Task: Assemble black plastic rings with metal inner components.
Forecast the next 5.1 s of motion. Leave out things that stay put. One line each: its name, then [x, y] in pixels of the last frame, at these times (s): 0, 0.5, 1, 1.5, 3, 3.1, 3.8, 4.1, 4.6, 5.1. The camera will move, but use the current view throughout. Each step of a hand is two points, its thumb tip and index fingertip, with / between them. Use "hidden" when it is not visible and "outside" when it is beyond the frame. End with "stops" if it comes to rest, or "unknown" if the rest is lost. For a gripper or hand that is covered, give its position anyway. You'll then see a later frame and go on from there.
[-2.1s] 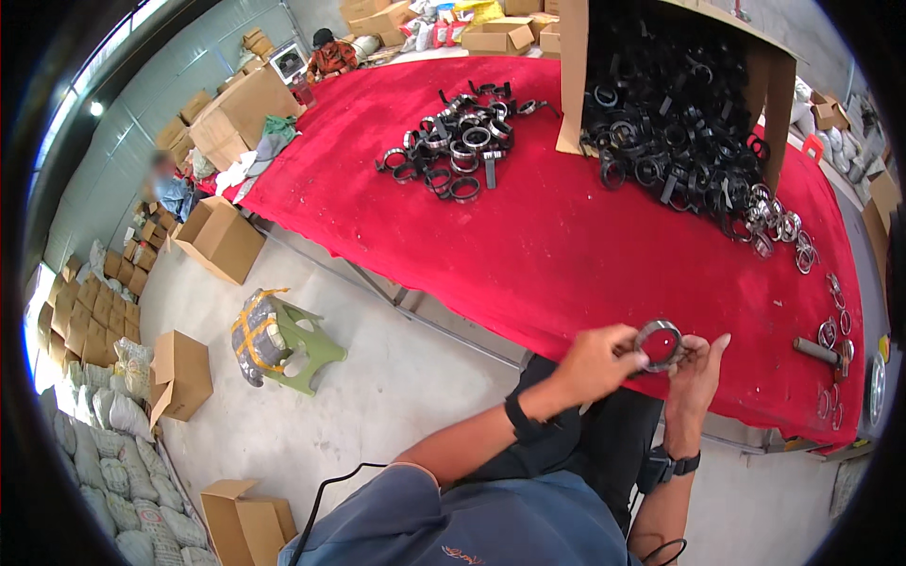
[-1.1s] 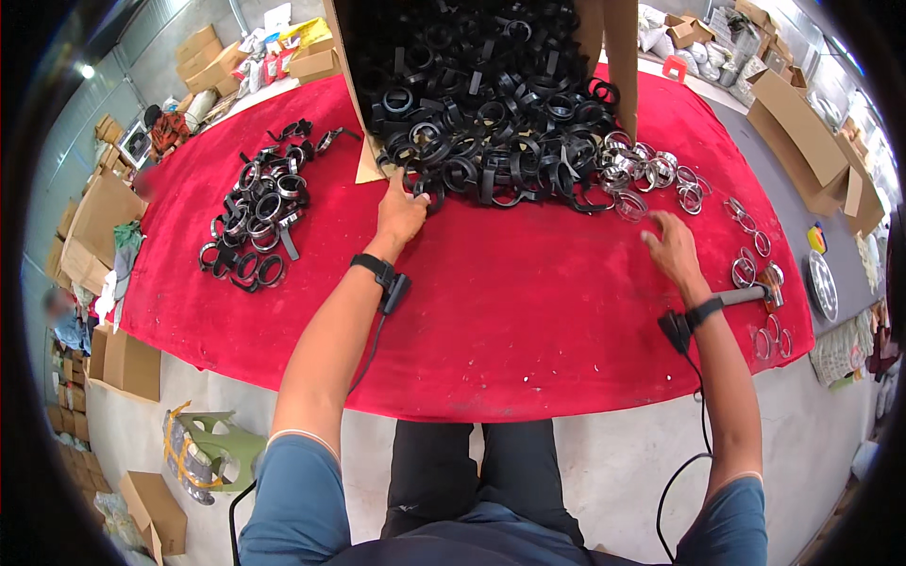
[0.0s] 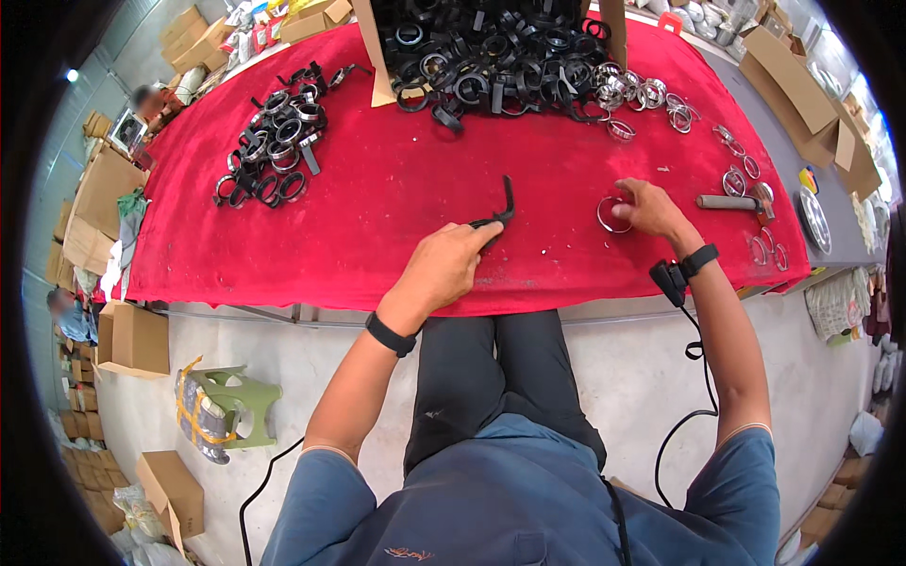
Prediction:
black plastic ring with handle: [491, 222] [490, 246] [497, 239] [530, 327] [520, 309] [524, 313] [545, 322] [538, 322] [537, 332] [545, 302]
shiny metal ring: [614, 214] [624, 237] [644, 353] [615, 305] [575, 324] [580, 326] [541, 333] [533, 329] [536, 339] [534, 310]
left hand: [479, 256]/[491, 227] [490, 262]/[482, 217] [492, 255]/[483, 210] [501, 330]/[559, 279] [520, 329]/[519, 266] [526, 334]/[523, 268] [543, 354]/[540, 278] [538, 359]/[536, 277] [535, 367]/[542, 280] [541, 316]/[546, 287]
right hand: [618, 205]/[620, 183] [648, 235]/[607, 190] [676, 373]/[661, 279] [672, 299]/[633, 217] [637, 297]/[589, 267] [646, 291]/[590, 266] [562, 357]/[581, 280] [542, 358]/[559, 286] [537, 365]/[554, 299] [559, 325]/[576, 272]

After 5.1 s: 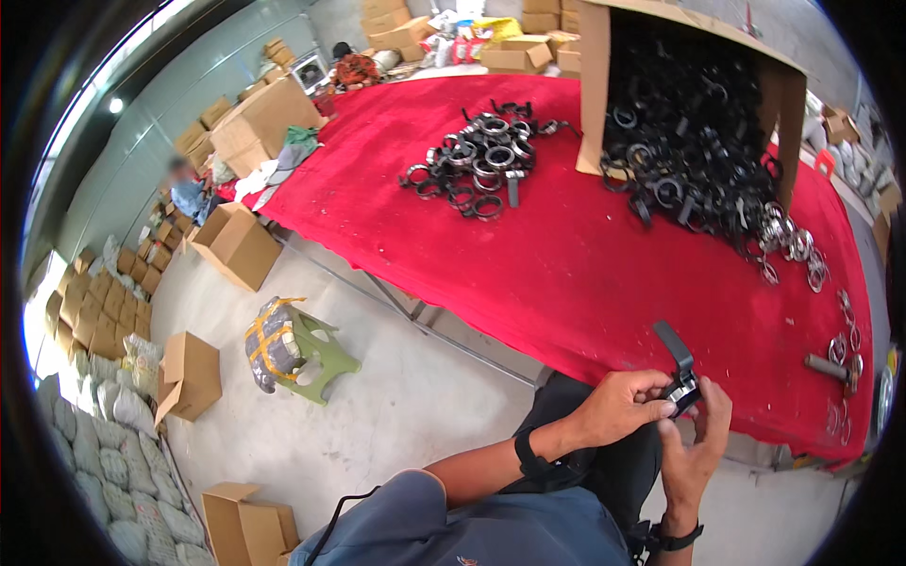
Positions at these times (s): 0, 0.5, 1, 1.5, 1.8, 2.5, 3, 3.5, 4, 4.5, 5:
black plastic ring with handle: [681, 396] [695, 406] [701, 401] [696, 404] [698, 406] [651, 370] [478, 123] hidden hidden hidden hidden
shiny metal ring: [684, 395] [695, 403] [701, 398] [695, 403] [698, 405] [651, 370] [478, 123] hidden hidden hidden hidden
black plastic ring with handle: [640, 211] [640, 211] [640, 211] [640, 211] [640, 211] [640, 211] [640, 211] [640, 211] [644, 210] [657, 229] [664, 236]
shiny metal ring: hidden hidden hidden hidden hidden hidden hidden [771, 270] [766, 272] [765, 307] [762, 305]
left hand: [671, 407]/[682, 385] [684, 399]/[680, 393] [695, 385]/[673, 399] [696, 394]/[682, 396] [688, 409]/[684, 399] [641, 378]/[634, 361] [490, 139]/[502, 154] [604, 225]/[593, 194] [647, 231]/[632, 193] [660, 241]/[642, 214] [653, 213]/[652, 237]
right hand: [678, 420]/[709, 382] [734, 381]/[708, 407] [741, 378]/[708, 402] [749, 367]/[718, 394] [742, 368]/[713, 395] [735, 363]/[702, 373] [749, 401]/[722, 412] [776, 306]/[778, 313] [760, 283]/[772, 264] [762, 307]/[771, 291] [760, 308]/[761, 313]

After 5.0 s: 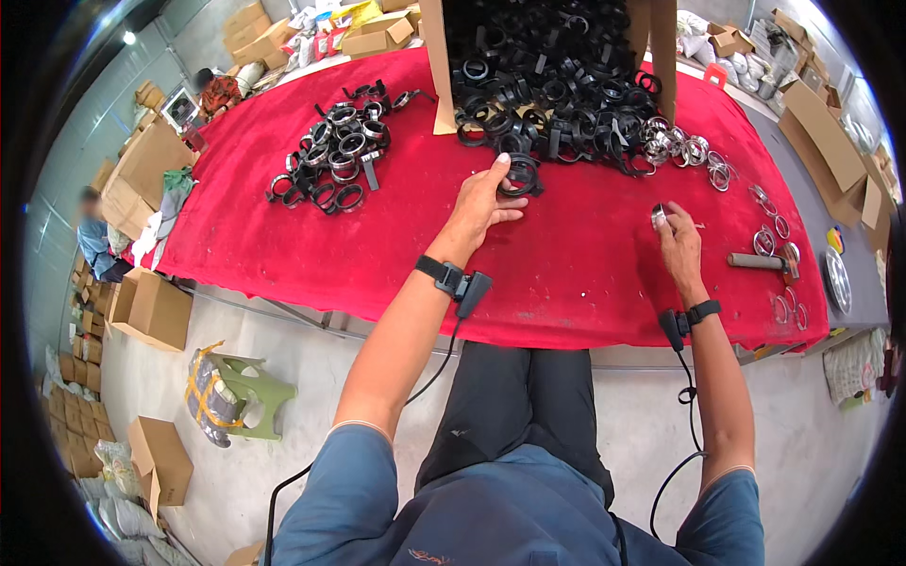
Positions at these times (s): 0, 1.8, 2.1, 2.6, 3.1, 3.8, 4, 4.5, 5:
black plastic ring with handle: [518, 177] [497, 238] [497, 238] [497, 238] [497, 238] [514, 245] [526, 273] [524, 322] [506, 328]
shiny metal ring: [660, 216] [610, 274] [624, 284] [575, 312] [607, 298] [614, 312] [619, 315] [611, 326] [569, 326]
shiny metal ring: hidden [550, 220] [548, 173] [566, 199] stops
left hand: [506, 157]/[514, 181] [552, 241]/[545, 236] [572, 229]/[563, 198] [560, 296]/[561, 295] [544, 253]/[523, 252] [514, 241]/[509, 225] [501, 269]/[513, 238] [508, 330]/[514, 268] [527, 347]/[518, 273]
right hand: [658, 221]/[662, 224] [640, 263]/[625, 277] [656, 275]/[640, 289] [587, 327]/[582, 283] [624, 306]/[621, 268] [663, 319]/[607, 266] [673, 309]/[602, 264] [668, 317]/[616, 272] [584, 344]/[591, 280]

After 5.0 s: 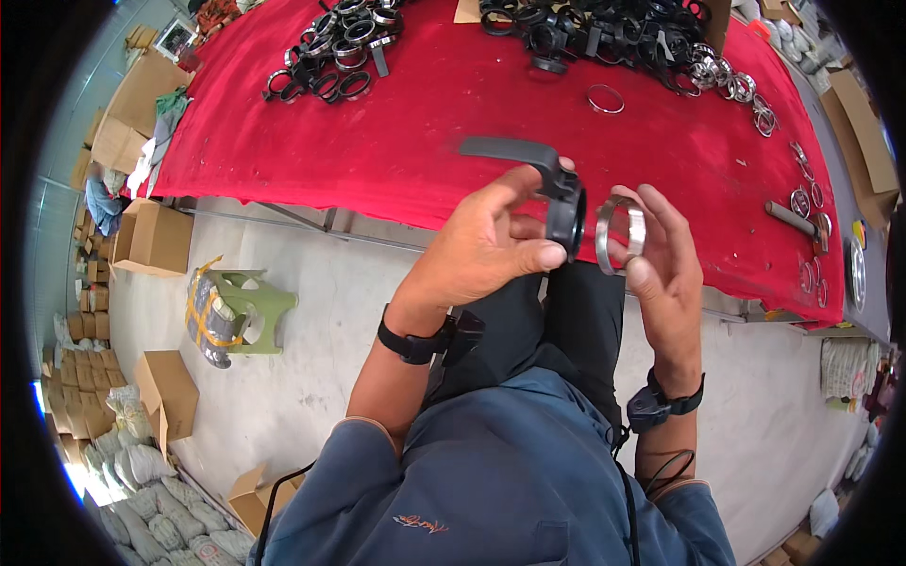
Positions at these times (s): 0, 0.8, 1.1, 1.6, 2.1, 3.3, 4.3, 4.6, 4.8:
black plastic ring with handle: [566, 219] [570, 235] [579, 234] [619, 227] [637, 264] [520, 212] hidden hidden hidden
shiny metal ring: [619, 235] [588, 241] [593, 239] [603, 222] [620, 248] [532, 214] hidden hidden hidden
shiny metal ring: [606, 99] [606, 99] [606, 99] [606, 99] [606, 99] [606, 99] [606, 99] [612, 103] [631, 116]
black plastic ring with handle: [548, 67] [548, 67] [548, 67] [548, 67] [548, 67] [548, 67] [555, 63] [554, 56] [528, 36]
left hand: [567, 254]/[555, 165] [572, 286]/[571, 184] [578, 283]/[581, 189] [591, 242]/[597, 203] [603, 210]/[585, 235] [514, 204]/[509, 197] [552, 70]/[524, 42] [565, 67]/[543, 63] [505, 17]/[542, 39]
right hand: [635, 260]/[642, 186] [573, 285]/[600, 215] [576, 278]/[603, 214] [676, 204]/[647, 200] [685, 203]/[648, 245] [667, 221]/[628, 234] [627, 130]/[647, 99] [599, 116]/[617, 85] [646, 102]/[625, 102]

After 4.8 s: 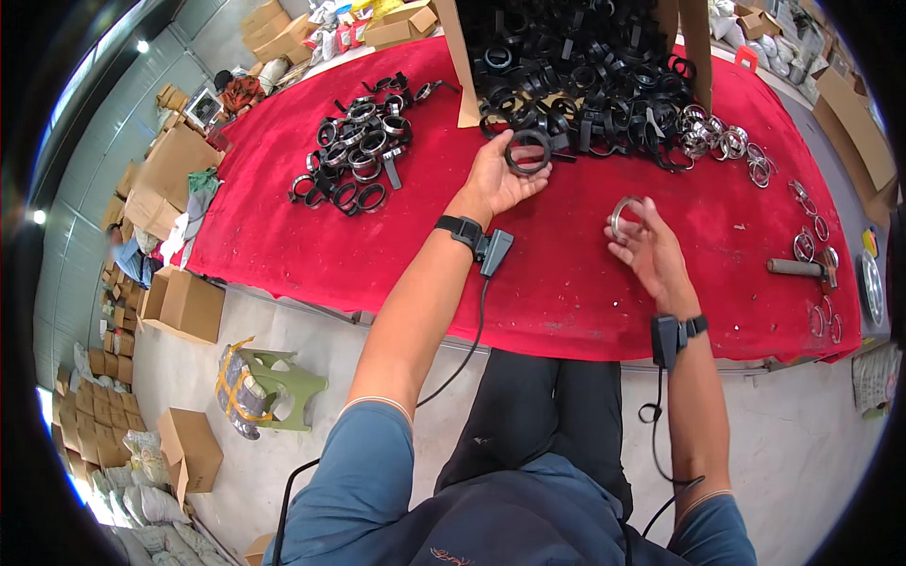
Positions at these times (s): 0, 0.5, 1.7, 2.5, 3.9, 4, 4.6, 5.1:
shiny metal ring: [627, 218] [651, 315] [665, 363] [626, 367] [596, 383] [597, 381] [614, 379] [612, 385]
black plastic ring with handle: [527, 153] [542, 263] [563, 360] [575, 376] [582, 383] [583, 382] [611, 388] [606, 396]
left hand: [507, 130]/[543, 147] [489, 213]/[558, 212] [550, 319]/[569, 297] [583, 384]/[580, 314] [589, 404]/[600, 331] [590, 404]/[600, 330] [608, 396]/[614, 360] [589, 350]/[583, 364]
right hand: [641, 201]/[624, 200] [711, 289]/[634, 247] [722, 358]/[668, 300] [666, 365]/[631, 325] [591, 405]/[612, 349] [592, 403]/[613, 349] [678, 330]/[642, 351] [684, 335]/[645, 366]

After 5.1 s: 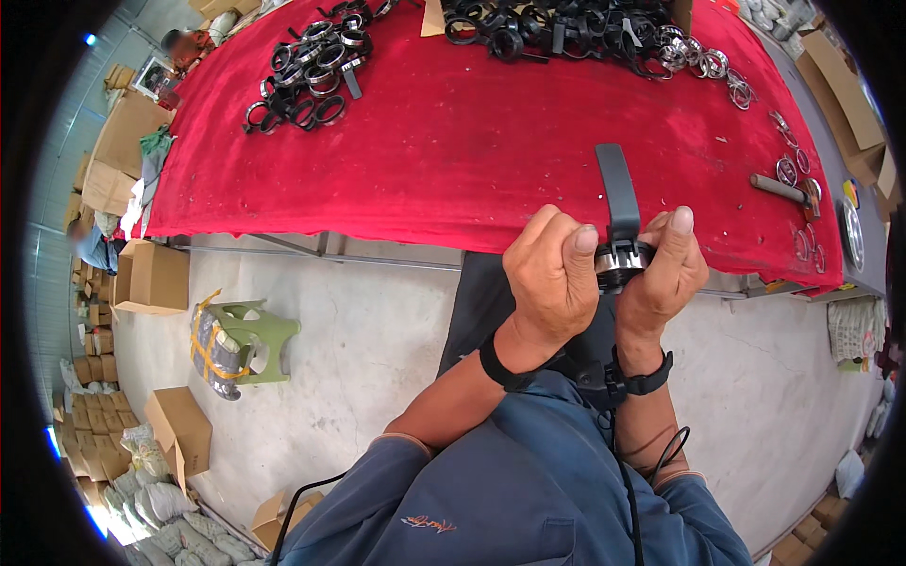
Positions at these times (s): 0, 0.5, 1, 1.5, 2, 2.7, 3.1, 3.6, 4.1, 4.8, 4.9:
shiny metal ring: [620, 259] [620, 261] [534, 212] hidden hidden hidden hidden hidden hidden hidden hidden
black plastic ring with handle: [620, 267] [620, 268] [534, 212] hidden hidden hidden hidden hidden hidden hidden hidden
black plastic ring with handle: hidden hidden hidden hidden hidden [548, 37] [578, 68] [524, 119] [530, 113] [506, 135] [517, 141]
bunch of shiny metal rings: hidden hidden hidden hidden [676, 47] [668, 76] [673, 104] [695, 155] [644, 181] [652, 167] [638, 156]
left hand: [589, 220]/[577, 246] [596, 216]/[575, 251] [518, 190]/[510, 201] [382, 47]/[382, 48] [487, 32]/[464, 14] [560, 52]/[543, 43] [573, 100]/[578, 78] [493, 127]/[504, 101] [538, 116]/[510, 92] [491, 119]/[503, 117] [502, 125]/[517, 128]
right hand: [689, 209]/[646, 248] [685, 198]/[640, 243] [673, 226]/[632, 236] [677, 246]/[646, 263] [689, 88]/[695, 59] [669, 92]/[662, 61] [680, 136]/[678, 90] [678, 172]/[697, 129] [644, 205]/[650, 159] [674, 154]/[649, 151] [656, 148]/[634, 144]

